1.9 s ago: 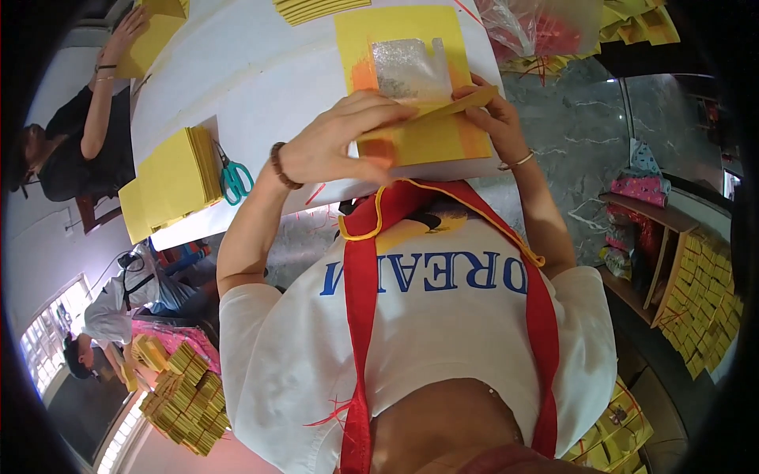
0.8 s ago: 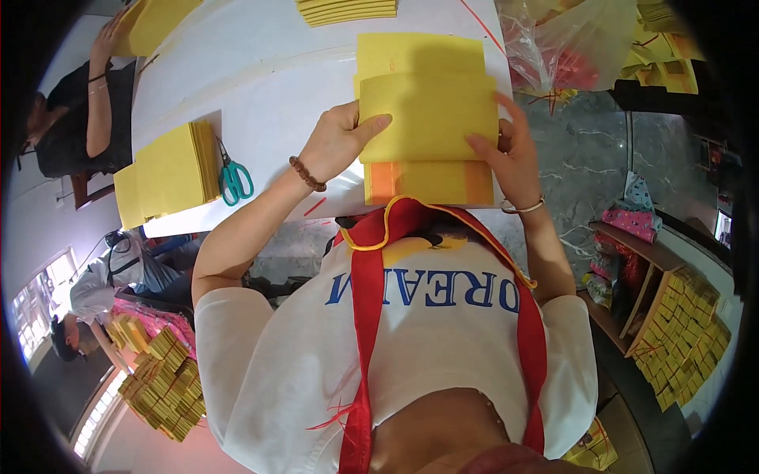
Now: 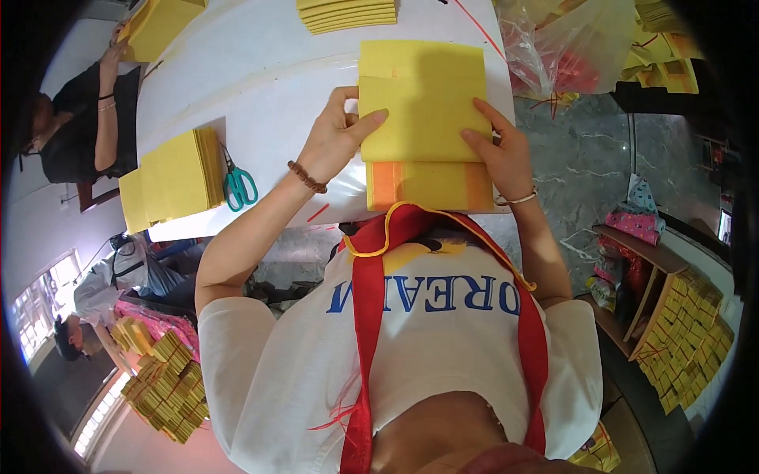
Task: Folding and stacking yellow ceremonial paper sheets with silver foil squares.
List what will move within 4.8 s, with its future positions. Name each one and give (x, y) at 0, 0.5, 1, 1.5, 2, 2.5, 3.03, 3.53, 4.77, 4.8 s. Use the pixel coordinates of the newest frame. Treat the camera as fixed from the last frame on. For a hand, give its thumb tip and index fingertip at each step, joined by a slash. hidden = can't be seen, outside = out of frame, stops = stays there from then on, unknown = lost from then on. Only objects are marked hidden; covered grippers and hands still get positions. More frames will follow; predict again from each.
yellow foil paper sheet: (422, 116) (422, 115) (422, 114) (424, 108) (428, 101) outside outside outside hidden hidden
left hand: (383, 114)/(370, 100) (449, 150)/(449, 110) (441, 156)/(445, 114) (430, 168)/(438, 131) (405, 136)/(427, 107) (341, 11)/outside (344, 17)/outside (346, 17)/outside (437, 178)/(435, 175) (436, 178)/(434, 175)
right hand: (466, 133)/(473, 102) (465, 132)/(474, 101) (443, 211)/(444, 161) (445, 201)/(453, 152) (525, 166)/(513, 141) (488, 177)/(481, 164) (486, 175)/(481, 163) (485, 176)/(485, 155) (495, 145)/(480, 140) (495, 145)/(479, 140)

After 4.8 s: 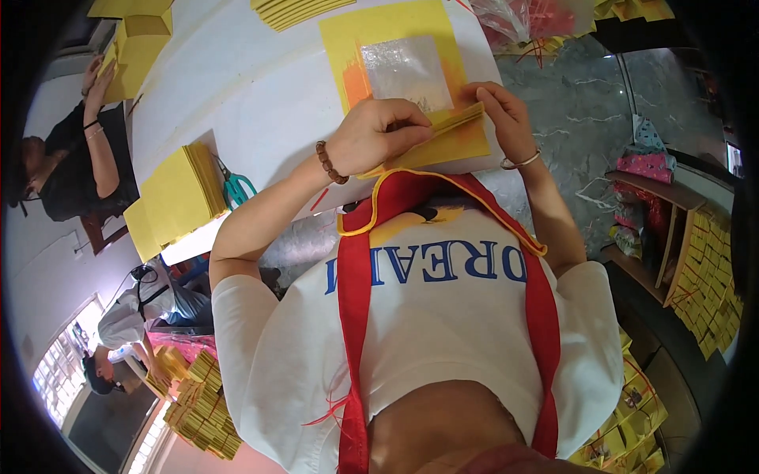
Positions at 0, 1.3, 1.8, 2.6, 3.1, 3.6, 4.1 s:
yellow foil paper sheet: (401, 77) (405, 94) (400, 83) (399, 82) (397, 81) (401, 83) (361, 2)
left hand: (423, 135)/(422, 133) (360, 126)/(369, 115) (360, 90)/(356, 87) (438, 122)/(435, 77) (435, 130)/(431, 83) (393, 129)/(407, 98) (319, 37)/outside
right hand: (478, 92)/(462, 91) (474, 128)/(462, 119) (452, 97)/(447, 66) (450, 98)/(447, 68) (444, 156)/(431, 111) (450, 151)/(435, 113) (495, 97)/(481, 84)

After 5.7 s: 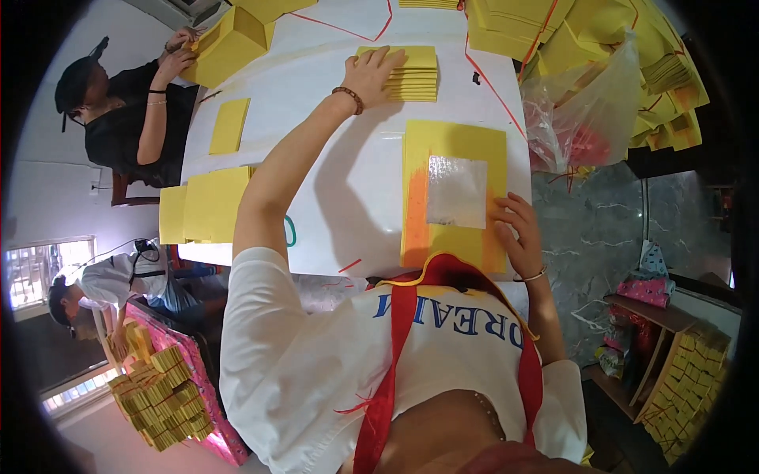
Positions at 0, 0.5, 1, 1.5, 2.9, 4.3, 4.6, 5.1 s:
left hand: (386, 85)/(402, 54) (444, 256)/(459, 231) (450, 249)/(449, 244) (447, 219)/(445, 220) (417, 203)/(419, 183) (468, 225)/(480, 189) (451, 226)/(462, 201) (447, 232)/(463, 207)
right hand: (499, 227)/(497, 216) (503, 213)/(494, 208) (507, 212)/(493, 211) (497, 230)/(491, 222) (486, 208)/(493, 184) (475, 256)/(481, 223) (472, 258)/(482, 224) (510, 233)/(505, 204)

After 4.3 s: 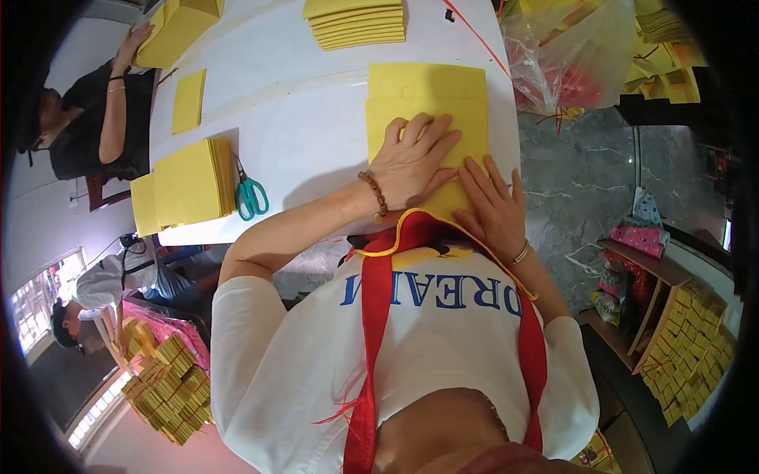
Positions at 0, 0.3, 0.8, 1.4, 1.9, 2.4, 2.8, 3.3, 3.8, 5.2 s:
yellow foil paper sheet: (428, 134) (431, 137) (430, 133) outside outside (360, 7) (366, 10) (376, 24) hidden hidden
stack of folded yellow papers: (355, 24) (355, 24) (355, 24) (355, 24) (355, 24) (359, 14) (365, 14) (373, 21) (383, 31) outside
left hand: (448, 173)/(459, 134) (429, 176)/(440, 147) (426, 183)/(442, 153) outside (344, 6)/outside (355, 29)/(354, 12) (339, 16)/(322, 35) (350, 33)/(338, 22) (367, 79)/(341, 25) outside
right hand: (459, 207)/(463, 171) (457, 209)/(465, 171) (497, 180)/(489, 148) (528, 148)/(515, 131) (529, 88)/(519, 75) (392, 2)/(409, 8) (389, 13)/(393, 21) (405, 29)/(415, 2) (414, 67)/(422, 9) outside

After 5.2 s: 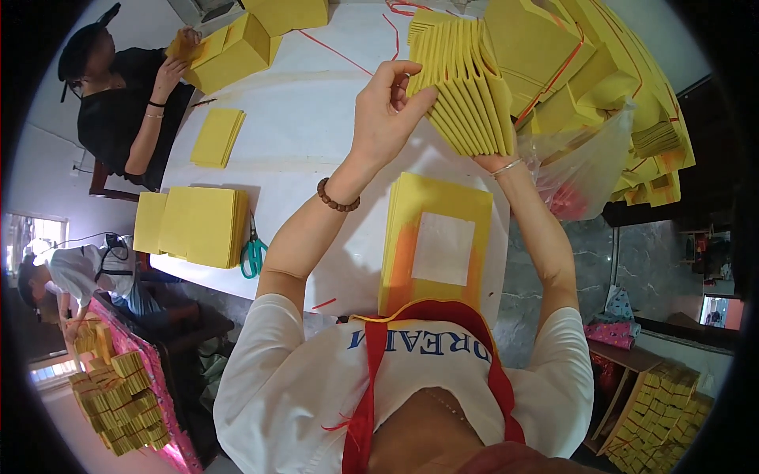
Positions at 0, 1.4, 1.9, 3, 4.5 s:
stack of folded yellow papers: (464, 101) (455, 105) (453, 108) (452, 108) (436, 68)
left hand: (431, 93)/(419, 72) (429, 94)/(408, 80) (435, 98)/(403, 76) (440, 90)/(383, 50) (401, 68)/(407, 68)
right hand: (492, 103)/(466, 89) (485, 108)/(457, 98) (481, 106)/(453, 97) (480, 103)/(448, 90) (483, 102)/(473, 103)

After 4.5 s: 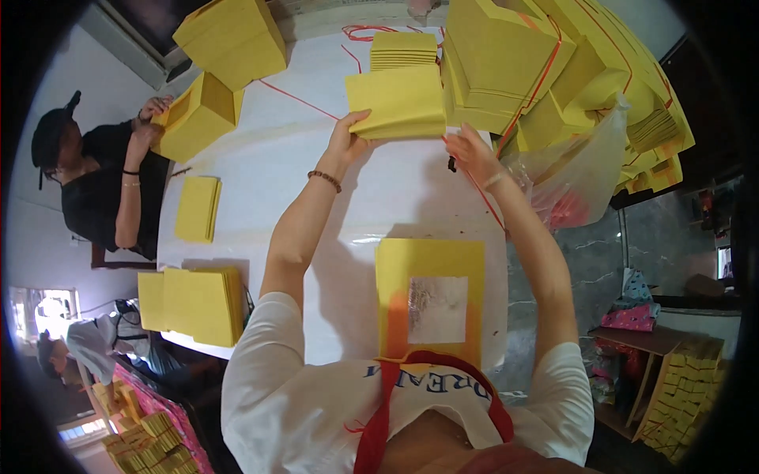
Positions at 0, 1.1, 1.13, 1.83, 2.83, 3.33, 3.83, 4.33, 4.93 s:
stack of folded yellow papers: (397, 104) (405, 82) (404, 82) (392, 116) hidden hidden hidden hidden hidden
stack of flat yellow foil sheets: (431, 305) (431, 305) (431, 305) (431, 305) (428, 300) (429, 327) stops
left hand: (361, 112)/(368, 108) (378, 64)/(380, 83) (376, 63)/(378, 83) (352, 206)/(366, 203) (363, 291)/(373, 262) (417, 368)/(424, 349) (419, 358)/(416, 353) (413, 348)/(410, 344) (429, 372)/(435, 351)
right hand: (456, 129)/(447, 129) (459, 237)/(462, 213) (459, 237)/(462, 213) (501, 236)/(492, 221) (492, 255)/(468, 232) (467, 322)/(463, 317) (471, 315)/(462, 312) (471, 338)/(462, 319) (471, 332)/(459, 316)

